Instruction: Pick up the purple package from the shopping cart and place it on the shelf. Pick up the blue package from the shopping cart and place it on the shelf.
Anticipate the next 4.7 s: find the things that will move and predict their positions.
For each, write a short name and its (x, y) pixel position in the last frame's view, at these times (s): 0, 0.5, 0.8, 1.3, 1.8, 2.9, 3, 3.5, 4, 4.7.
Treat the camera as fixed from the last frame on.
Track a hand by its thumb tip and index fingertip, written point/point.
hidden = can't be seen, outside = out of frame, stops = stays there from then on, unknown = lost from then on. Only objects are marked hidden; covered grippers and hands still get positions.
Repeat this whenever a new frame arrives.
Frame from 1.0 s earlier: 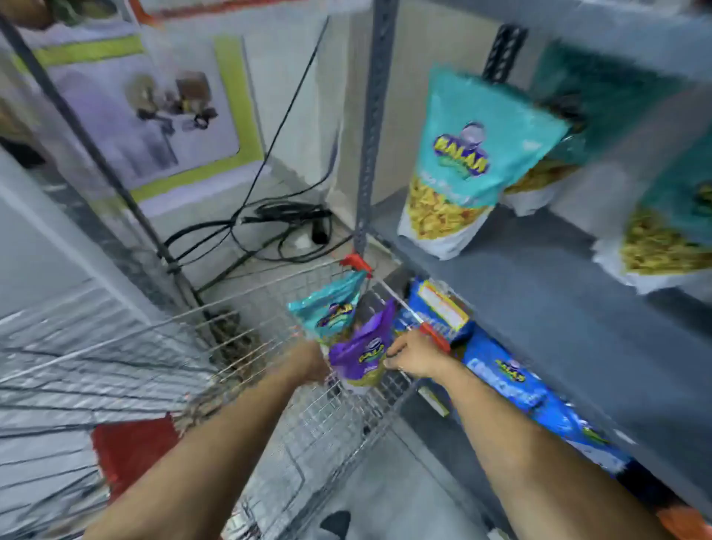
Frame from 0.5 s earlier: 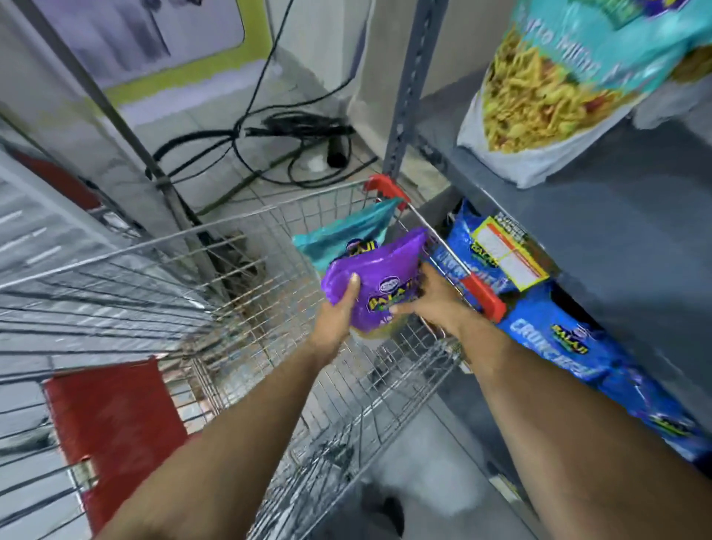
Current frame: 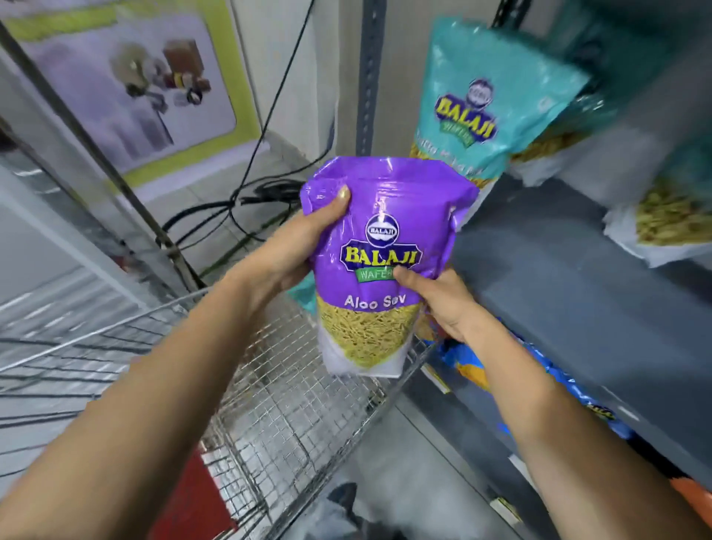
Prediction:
purple Balaji Aloo Sev packet: (378, 267) outside outside outside outside stops
teal Balaji Khatta Mitha packet: (305, 293) (305, 293) (305, 293) (305, 293) (333, 292) (355, 290) (376, 286) (596, 217) (610, 221) (620, 213)
left hand: (350, 195)/(372, 208) outside outside outside (337, 300)/(334, 305) (334, 216)/(340, 247) (359, 191)/(368, 225) (608, 135)/(598, 164) (563, 184)/(561, 188) (469, 219)/(415, 162)
right hand: (390, 283)/(391, 270) outside outside outside (425, 305)/(439, 279) (379, 224)/(376, 219) (410, 200)/(402, 198) (695, 162)/outside (634, 229)/(644, 216) (545, 278)/(613, 248)

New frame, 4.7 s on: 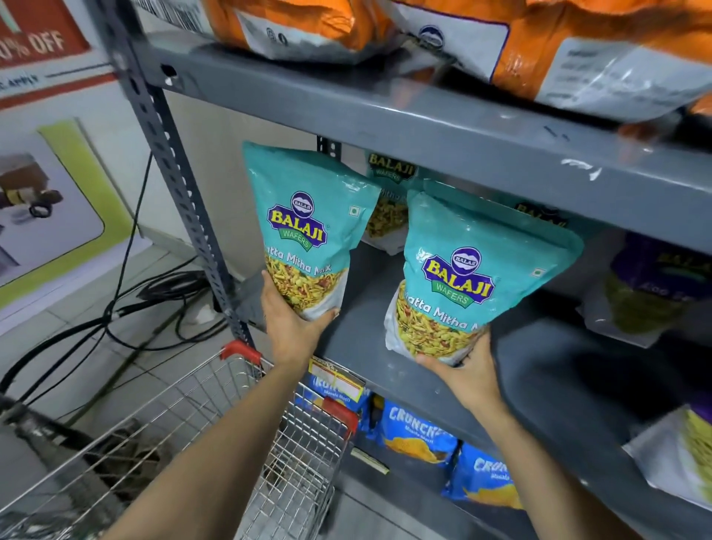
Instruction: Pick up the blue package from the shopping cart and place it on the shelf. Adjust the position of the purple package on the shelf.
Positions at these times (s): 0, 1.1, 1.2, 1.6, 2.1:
purple Balaji Aloo Sev packet: (681, 451) (681, 451) (681, 451) outside outside
teal Balaji Khatta Mitha packet: (305, 232) (307, 246) stops
left hand: (339, 310)/(270, 268) (508, 393)/(505, 370) (592, 430)/(570, 391) outside/(679, 413) (641, 464)/(600, 392)
right hand: (417, 359)/(465, 310) (600, 449)/(631, 437) (660, 475)/(689, 473) outside outside

